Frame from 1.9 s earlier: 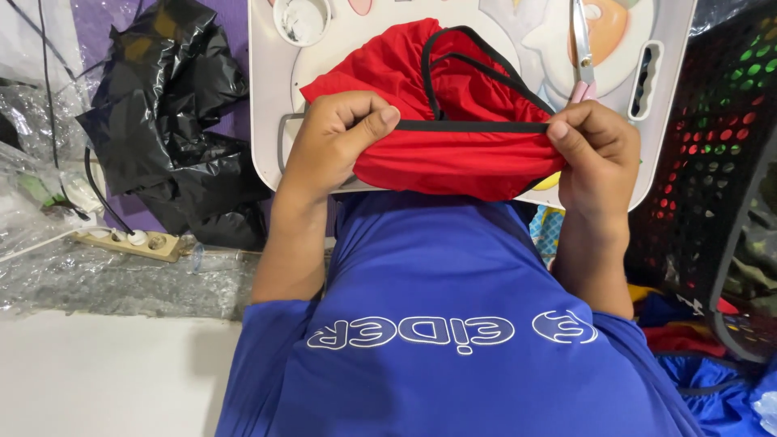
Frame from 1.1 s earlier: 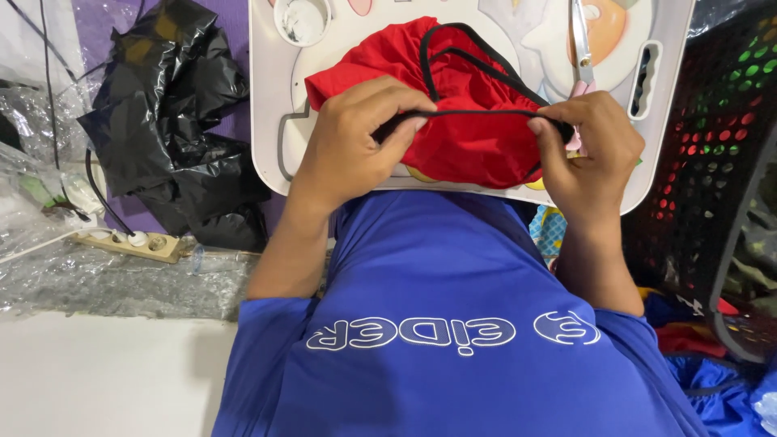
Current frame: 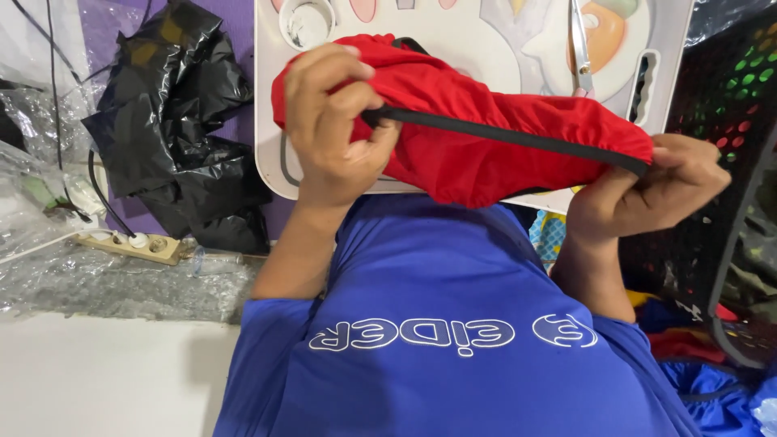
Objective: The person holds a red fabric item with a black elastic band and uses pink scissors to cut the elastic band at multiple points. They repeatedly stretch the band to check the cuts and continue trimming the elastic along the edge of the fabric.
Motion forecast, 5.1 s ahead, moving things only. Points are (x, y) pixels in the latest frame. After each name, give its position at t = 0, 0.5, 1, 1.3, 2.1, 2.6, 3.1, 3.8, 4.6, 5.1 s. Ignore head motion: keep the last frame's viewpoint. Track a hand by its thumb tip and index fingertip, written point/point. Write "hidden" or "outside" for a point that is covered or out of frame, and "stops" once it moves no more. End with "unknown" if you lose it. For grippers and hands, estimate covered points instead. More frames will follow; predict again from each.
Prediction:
red fabric item with black elastic trim: (461, 124) (452, 117) (464, 128) (467, 129) (470, 130) (469, 126) (465, 127) (468, 130) (462, 138) (453, 147)
pink-handled scissors: (583, 70) (583, 70) (583, 70) (583, 70) (583, 70) (583, 70) (583, 70) (583, 70) (584, 75) (611, 72)
left hand: (374, 96)/(372, 102) (442, 124)/(407, 117) (441, 152)/(448, 136) (446, 153)/(450, 139) (444, 137)/(451, 134) (459, 131)/(467, 114) (469, 122)/(467, 114) (467, 117)/(460, 111) (435, 105)/(445, 100) (425, 107)/(443, 113)
right hand: (653, 147)/(653, 166) (542, 159)/(608, 123) (485, 124)/(478, 129) (470, 145)/(474, 131) (490, 127)/(492, 124) (509, 123)/(511, 117) (492, 122)/(497, 114) (475, 128)/(483, 116) (573, 131)/(590, 119) (604, 140)/(605, 125)

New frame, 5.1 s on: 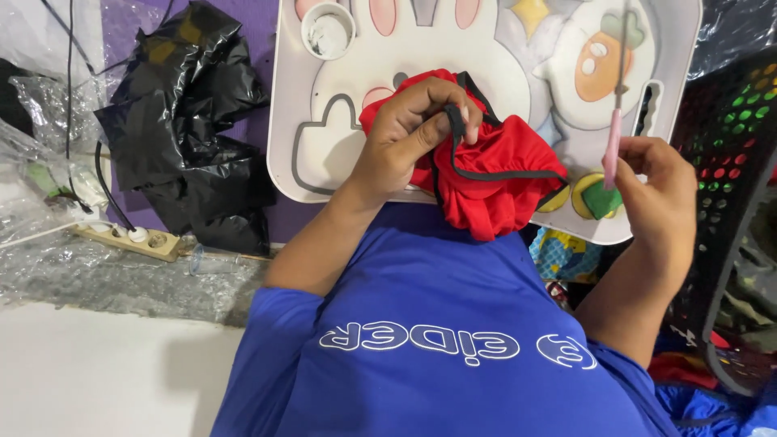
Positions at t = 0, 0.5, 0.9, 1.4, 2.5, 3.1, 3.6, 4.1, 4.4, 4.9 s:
red fabric item with black elastic trim: (474, 155) (460, 154) (441, 149) (429, 147) (424, 150) (432, 159) (437, 164) (438, 162) (433, 159) (438, 154)
pink-handled scissors: (619, 97) (549, 164) (508, 171) (507, 168) (511, 167) (493, 171) (488, 170) (490, 164) (511, 168) (500, 170)
left hand: (450, 115)/(465, 122) (455, 124)/(467, 120) (443, 117)/(456, 110) (423, 119)/(438, 110) (417, 115)/(433, 110) (402, 107)/(417, 101) (400, 119)/(417, 105) (404, 112)/(416, 107) (411, 123)/(419, 111) (417, 127)/(428, 121)
right hand: (610, 161)/(611, 147) (521, 242)/(545, 179) (515, 222)/(525, 189) (533, 208)/(537, 199) (547, 211)/(542, 201) (518, 212)/(524, 198) (510, 204)/(519, 204) (524, 201)/(520, 202) (493, 225)/(533, 196) (521, 211)/(528, 197)

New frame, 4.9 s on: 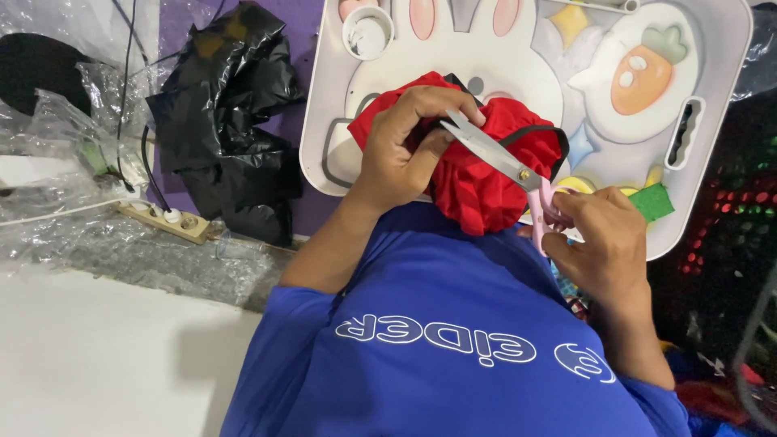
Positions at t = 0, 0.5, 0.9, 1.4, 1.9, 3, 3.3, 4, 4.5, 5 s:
red fabric item with black elastic trim: (467, 153) (473, 137) (470, 123) (473, 122) (481, 109) (506, 120) (510, 121) (502, 124) (497, 131) (498, 135)
pink-handled scissors: (527, 176) (643, 118) (627, 119) (623, 102) (631, 103) stops
left hand: (449, 127)/(460, 120) (461, 114)/(456, 92) (409, 104)/(440, 92) (418, 98)/(448, 72) (510, 132)/(487, 144) (484, 128)/(487, 136) (498, 142)/(493, 141) (491, 139)/(497, 134) (483, 136)/(481, 150) (502, 137)/(480, 143)
right hand: (545, 219)/(554, 205) (636, 171)/(653, 165) (620, 156)/(640, 168) (619, 162)/(632, 168) (499, 134)/(508, 126) (502, 145)/(520, 132) (521, 136)/(520, 132) (540, 129)/(516, 142) (507, 149)/(501, 155) (507, 149)/(500, 152)

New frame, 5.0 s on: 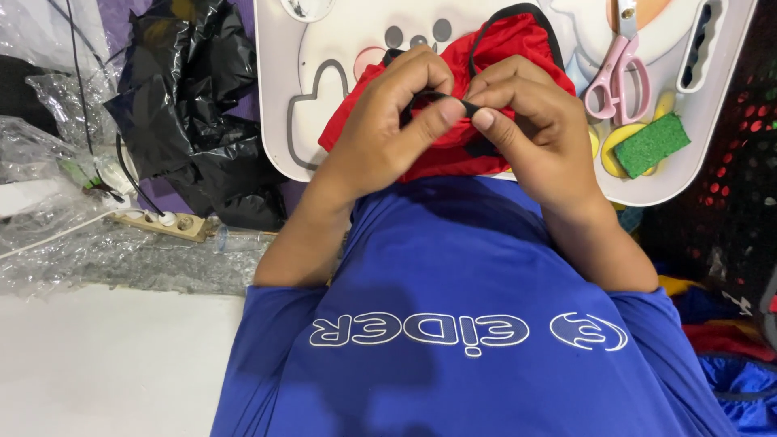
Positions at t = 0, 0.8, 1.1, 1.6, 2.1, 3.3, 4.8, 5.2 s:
red fabric item with black elastic trim: (459, 97) (465, 102) (463, 91) (486, 84) (479, 91) (459, 96) (432, 110) (425, 112)
pink-handled scissors: (626, 27) (626, 27) (626, 27) (626, 27) (626, 27) (643, 37) (547, 125) (550, 124)
left hand: (459, 103)/(438, 112) (456, 99)/(459, 81) (468, 110)/(469, 86) (474, 109)/(481, 90) (485, 104)/(487, 89) (453, 72)/(442, 52) (426, 90)/(397, 49) (423, 96)/(392, 51)
right hand: (474, 112)/(469, 115) (485, 94)/(484, 92) (479, 102)/(482, 90) (500, 92)/(496, 92) (550, 104)/(544, 102) (628, 119)/(617, 96) (560, 144)/(587, 163) (566, 154)/(595, 158)

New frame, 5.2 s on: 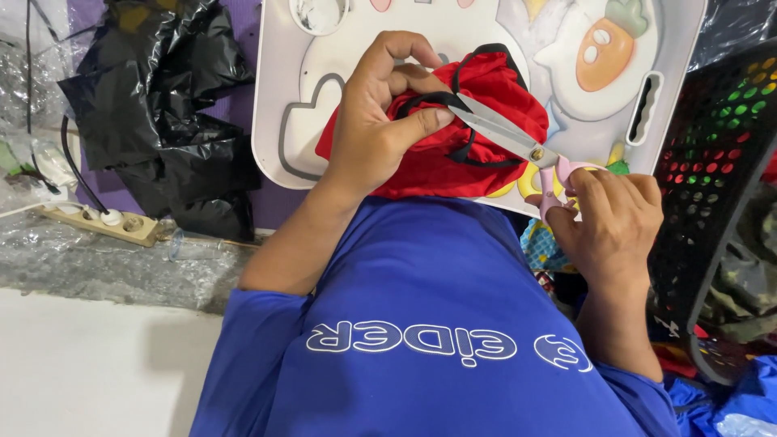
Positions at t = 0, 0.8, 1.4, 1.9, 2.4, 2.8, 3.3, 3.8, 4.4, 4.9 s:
red fabric item with black elastic trim: (452, 127) (443, 124) (443, 121) (440, 126) (438, 129) (437, 133) (435, 131) (437, 131) (437, 131) (443, 123)
pink-handled scissors: (540, 155) (535, 166) (514, 165) (534, 165) (527, 158) (534, 158) (532, 153) (526, 160) (524, 156) (598, 97)
left hand: (449, 113)/(433, 68) (444, 107)/(422, 72) (433, 111)/(419, 87) (429, 107)/(391, 68) (428, 116)/(395, 70) (430, 120)/(396, 66) (426, 112)/(393, 65) (428, 109)/(409, 78) (430, 111)/(410, 76) (435, 104)/(447, 90)
right hand: (549, 183)/(575, 189) (526, 198)/(564, 208) (504, 202)/(541, 208) (520, 198)/(557, 200) (548, 185)/(561, 199) (530, 185)/(570, 191) (544, 170)/(570, 186) (523, 192)/(559, 197) (528, 185)/(560, 202) (585, 134)/(601, 146)

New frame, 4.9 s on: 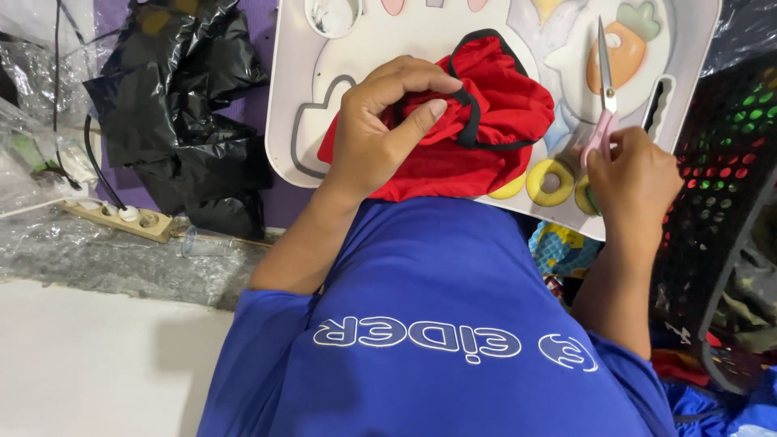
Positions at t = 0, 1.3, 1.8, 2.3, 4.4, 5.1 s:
red fabric item with black elastic trim: (452, 121) (486, 114) (488, 121) (479, 121) (431, 88) (434, 73)
pink-handled scissors: (608, 100) (619, 78) stops
left hand: (443, 102)/(456, 89) (491, 158)/(481, 178) (477, 178)/(463, 193) (417, 140)/(424, 163) unknown
right hand: (595, 137)/(612, 149) (519, 158)/(515, 171) (525, 161)/(521, 151) (570, 158)/(561, 157) (565, 131)/(568, 130) (562, 139)/(566, 146)

